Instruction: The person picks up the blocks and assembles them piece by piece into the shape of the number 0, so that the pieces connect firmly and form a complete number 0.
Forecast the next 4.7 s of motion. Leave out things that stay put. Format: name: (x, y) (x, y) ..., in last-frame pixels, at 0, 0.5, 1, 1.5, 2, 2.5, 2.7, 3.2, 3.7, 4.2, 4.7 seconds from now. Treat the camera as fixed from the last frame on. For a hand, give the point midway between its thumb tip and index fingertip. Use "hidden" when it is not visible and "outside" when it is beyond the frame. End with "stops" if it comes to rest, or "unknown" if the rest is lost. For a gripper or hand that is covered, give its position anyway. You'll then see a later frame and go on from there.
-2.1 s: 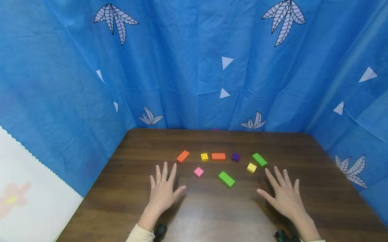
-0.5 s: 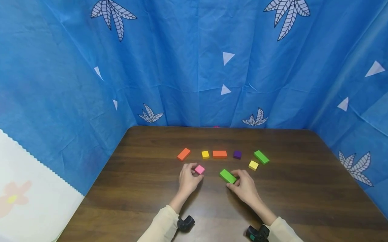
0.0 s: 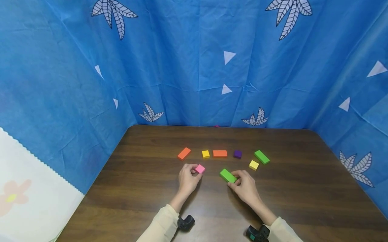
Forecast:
pink square block: (200, 169) (200, 170) (199, 179) (201, 191) (203, 194) stops
green rectangular block: (228, 176) (228, 178) (224, 191) (220, 200) (220, 202) stops
left hand: (200, 173) (199, 173) (198, 182) (200, 195) (201, 199) stops
right hand: (231, 181) (231, 183) (227, 196) (223, 205) (222, 207) (222, 207) (222, 207) (234, 188) (259, 167) stops

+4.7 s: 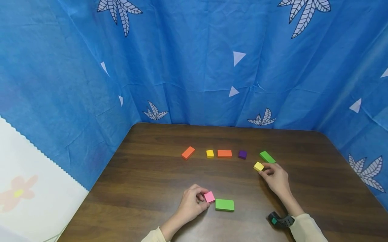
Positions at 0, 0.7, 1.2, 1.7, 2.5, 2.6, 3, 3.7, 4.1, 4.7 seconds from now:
pale yellow square block: (259, 167) (252, 179) (243, 193) (238, 199) stops
right hand: (263, 170) (257, 183) (246, 198) (242, 205) (240, 207) (240, 207) (241, 205) (274, 162) (268, 163) (267, 164)

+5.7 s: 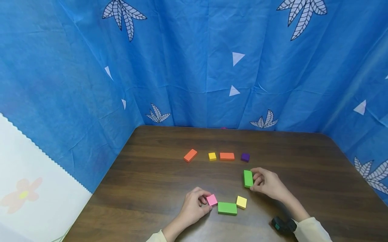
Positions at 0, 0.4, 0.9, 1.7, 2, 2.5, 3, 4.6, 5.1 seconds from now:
green rectangular block: (248, 178) (243, 184) (241, 186) stops
purple square block: (245, 157) (245, 157) (245, 157) (245, 157) (245, 157) (245, 157) (245, 158) (236, 173) (236, 173)
right hand: (252, 181) (246, 188) (244, 189) (243, 186) (251, 171) (249, 157) (247, 160) (239, 174) (241, 173)

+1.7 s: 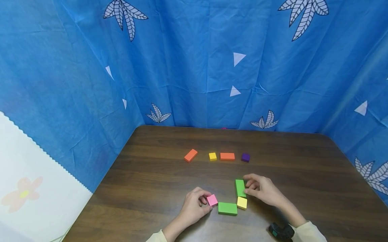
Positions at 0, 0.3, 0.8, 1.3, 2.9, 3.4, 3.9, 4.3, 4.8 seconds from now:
purple square block: (246, 157) (246, 157) (246, 157) (246, 158) (236, 174) stops
right hand: (244, 186) (251, 172) (250, 157) (248, 160) (240, 174) (241, 174) (241, 183) (240, 189) (240, 189)

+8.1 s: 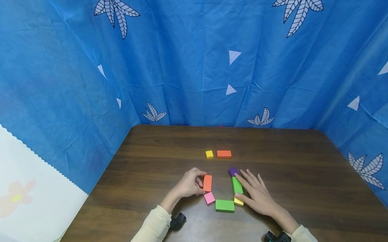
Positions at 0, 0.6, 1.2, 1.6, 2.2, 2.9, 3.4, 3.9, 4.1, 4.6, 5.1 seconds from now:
bright yellow square block: (209, 154) (209, 154) (209, 154) (209, 154) (210, 154) (210, 161) (210, 169) stops
left hand: (206, 186) (205, 185) (207, 187) (202, 166) (206, 154) (208, 163) (208, 170) (207, 170) (207, 170) (207, 168) (210, 182)

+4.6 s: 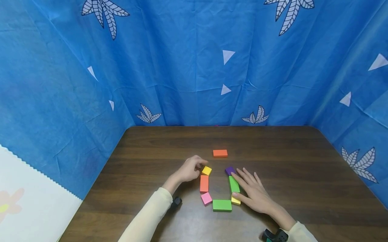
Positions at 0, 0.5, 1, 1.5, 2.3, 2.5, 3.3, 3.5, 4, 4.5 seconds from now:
orange rectangular block: (220, 153) (220, 153) (220, 153) (220, 153) (220, 153) (219, 154) (219, 156) (218, 160) (217, 165) (217, 166)
left hand: (203, 169) (206, 182) (208, 185) stops

